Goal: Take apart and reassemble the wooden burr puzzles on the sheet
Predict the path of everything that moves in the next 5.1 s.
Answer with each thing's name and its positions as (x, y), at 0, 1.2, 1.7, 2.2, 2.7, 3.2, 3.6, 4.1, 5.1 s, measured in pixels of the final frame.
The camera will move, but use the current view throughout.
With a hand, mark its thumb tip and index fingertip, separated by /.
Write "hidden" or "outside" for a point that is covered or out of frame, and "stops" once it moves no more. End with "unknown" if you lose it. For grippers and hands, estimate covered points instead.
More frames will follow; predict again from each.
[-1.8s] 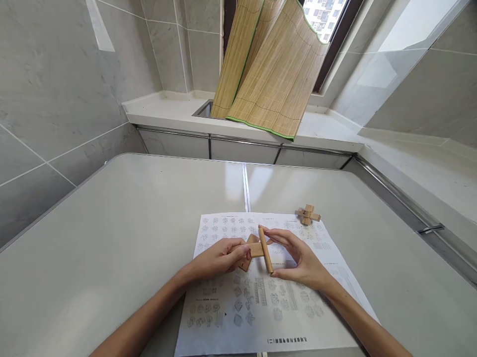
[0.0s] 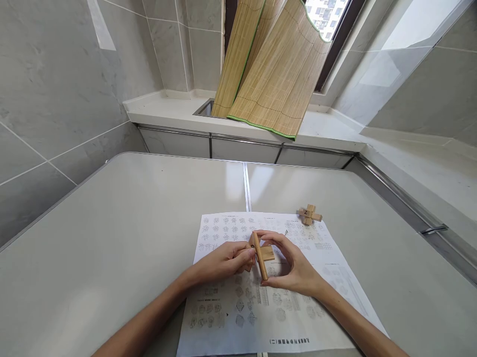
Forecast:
flat wooden puzzle slat: (266, 254) (266, 254) (266, 254) (266, 255) (265, 248) (246, 221) (247, 221) (243, 219) (248, 225)
slotted wooden puzzle slat: (260, 257) (260, 257) (260, 257) (260, 258) (259, 252) (244, 226) (247, 225) (243, 222) (248, 224)
notched flat wooden puzzle slat: (247, 260) (247, 260) (247, 260) (247, 260) (247, 260) (247, 260) (255, 257) (257, 251) (278, 231)
left hand: (259, 251)/(251, 268) (259, 252)/(250, 267) (258, 253)/(249, 267) (258, 253)/(249, 268) (258, 246)/(248, 265) (243, 226)/(244, 241) (245, 227)/(252, 241) (242, 225)/(250, 233) (247, 234)/(254, 238)
right hand: (261, 286)/(260, 241) (260, 287)/(259, 245) (261, 285)/(260, 246) (261, 284)/(261, 245) (260, 282)/(259, 232) (255, 277)/(246, 246) (257, 268)/(253, 252) (268, 248)/(267, 253) (280, 235)/(271, 229)

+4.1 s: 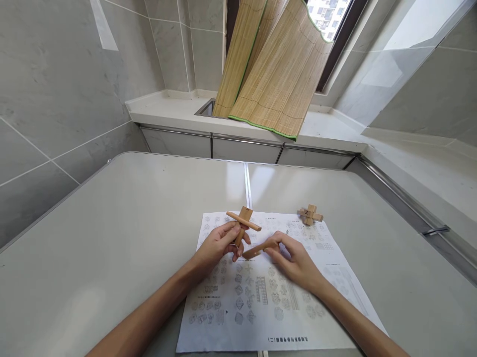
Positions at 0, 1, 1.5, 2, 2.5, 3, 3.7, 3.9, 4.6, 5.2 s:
flat wooden puzzle slat: (244, 218) (248, 225) (253, 233) (252, 233) (255, 236) (255, 245) (258, 245) (257, 244) (260, 244) (255, 246)
slotted wooden puzzle slat: (244, 221) (248, 224) (250, 231) (249, 231) (249, 234) (254, 244) (257, 247) (256, 246) (261, 246) (260, 244)
notched flat wooden puzzle slat: (257, 250) (278, 230) (271, 241) (270, 244) (268, 246) (257, 248) (256, 253) (256, 251) (257, 245) (249, 237)
left hand: (242, 224)/(251, 233) (248, 234)/(254, 238) (254, 246)/(261, 250) (252, 246)/(261, 251) (253, 250)/(263, 252) (256, 259)/(261, 265) (257, 262)/(258, 267) (259, 260)/(260, 267) (263, 257)/(260, 276) (254, 241)/(242, 275)
right hand: (268, 248)/(267, 253) (281, 235)/(272, 228) (276, 245)/(262, 235) (277, 246)/(261, 233) (274, 248)/(263, 237) (270, 248)/(264, 248) (272, 253)/(266, 251) stops

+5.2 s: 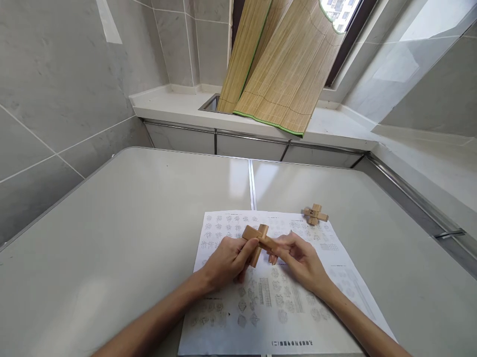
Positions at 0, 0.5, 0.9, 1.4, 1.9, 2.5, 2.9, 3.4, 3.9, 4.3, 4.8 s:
flat wooden puzzle slat: (259, 244) (270, 244) (276, 238) (276, 243) (293, 212) (302, 209) stops
slotted wooden puzzle slat: (265, 243) (267, 252) (275, 242) (274, 249) (292, 213) (299, 209) stops
notched flat wooden puzzle slat: (253, 235) (262, 244) (269, 236) (269, 237) (290, 210) (298, 206) stops
left hand: (258, 239)/(246, 273) (260, 249)/(259, 263) (263, 245)/(260, 263) (259, 242)/(257, 264) (242, 218)/(240, 239) (226, 206)/(222, 221) (202, 194)/(200, 207) (215, 201)/(209, 214) (209, 198)/(203, 212) (215, 189)/(210, 201) (221, 179)/(216, 190)
right hand: (274, 249)/(273, 251) (271, 254)/(276, 245) (278, 245)/(278, 248) (271, 253)/(267, 253) (296, 220)/(293, 222) (301, 216)/(298, 214) (284, 230)/(281, 232) (281, 230)/(277, 232) (281, 229)/(276, 232) (279, 228)/(277, 231) (279, 225)/(278, 231)

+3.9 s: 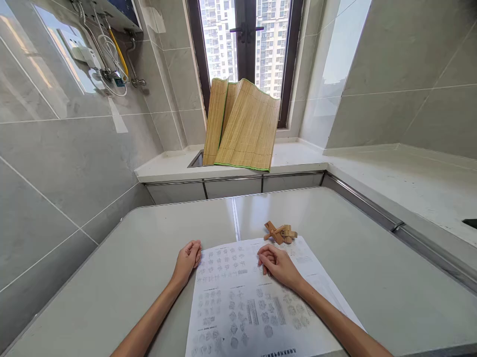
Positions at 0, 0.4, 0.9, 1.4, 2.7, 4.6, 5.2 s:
left hand: (202, 240)/(200, 253) (207, 232)/(205, 243) (212, 222)/(210, 232) (217, 223)/(214, 232) (211, 237)/(205, 248) (227, 257)/(217, 264) (235, 260)/(224, 268)
right hand: (258, 254)/(259, 258) (257, 254)/(259, 257) (258, 252)/(260, 257) (259, 250)/(259, 255) (281, 230)/(283, 249) (298, 228)/(300, 234) unknown

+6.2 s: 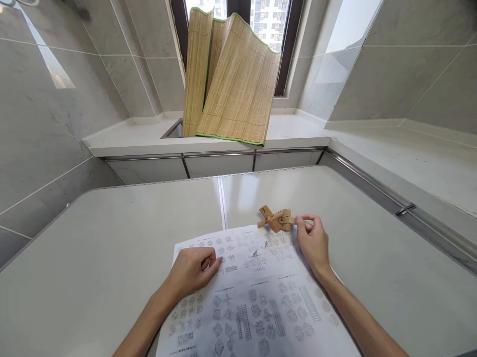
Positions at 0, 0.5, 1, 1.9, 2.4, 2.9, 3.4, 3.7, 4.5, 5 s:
wooden puzzle bar with black logo: (284, 220) (284, 220) (295, 214) (251, 266) (245, 279) (246, 277) (247, 274) (250, 277) (246, 273) (239, 272)
notched wooden puzzle bar: (286, 220) (286, 220) (297, 213) (251, 276) (242, 288) (240, 288) (239, 284) (240, 286) (233, 281) (231, 276)
notched wooden puzzle bar: (291, 220) (289, 221) (296, 215) (258, 268) (252, 282) (246, 278) (240, 274) (241, 277) (237, 274) (239, 271)
left hand: (218, 258)/(203, 270) (218, 259)/(204, 270) (218, 258)/(204, 270) (249, 299)/(241, 250) (249, 311)/(248, 263) (252, 308)/(246, 265) (252, 302)/(241, 262) (251, 302)/(244, 265) (248, 292)/(240, 262) (246, 290)/(239, 261)
right hand: (298, 216)/(300, 222) (291, 217)/(295, 225) (303, 213)/(305, 222) (265, 275)/(261, 265) (256, 285)/(251, 280) (251, 285)/(255, 274) (251, 276)/(251, 272) (251, 274)/(252, 271) (251, 271)/(250, 268) (249, 271)/(246, 266)

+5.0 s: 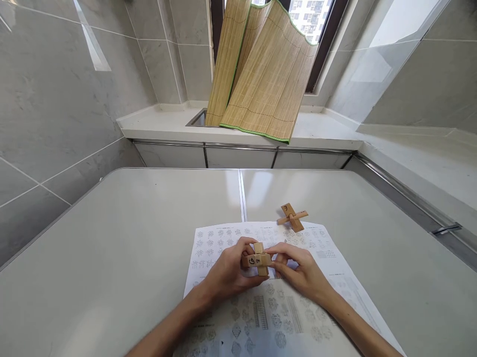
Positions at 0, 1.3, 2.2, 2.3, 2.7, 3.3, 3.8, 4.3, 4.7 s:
wooden puzzle bar with black logo: (257, 261) (270, 232) (263, 245) (263, 246) (260, 252) (264, 244) (265, 240) stops
notched wooden puzzle bar: (261, 261) (225, 227) (228, 223) (228, 223) (228, 223) (228, 223) (228, 223) (235, 230) (238, 234)
notched wooden puzzle bar: (259, 260) (263, 238) (254, 248) (254, 249) (260, 242) (214, 220) (215, 228) (220, 230) (223, 233)
left hand: (264, 278)/(259, 251) (225, 233)/(219, 212) (252, 252)/(251, 251) (252, 253)/(251, 251) (250, 252)/(251, 252) (216, 225)/(208, 235) (216, 235)/(207, 244) (228, 240)/(214, 238) (233, 244)/(229, 223)
right hand: (270, 262)/(264, 256) (279, 239)/(273, 237) (270, 252)/(264, 247) (271, 252)/(265, 250) (269, 258)/(266, 256) (273, 253)/(272, 252) (274, 251)/(275, 252) stops

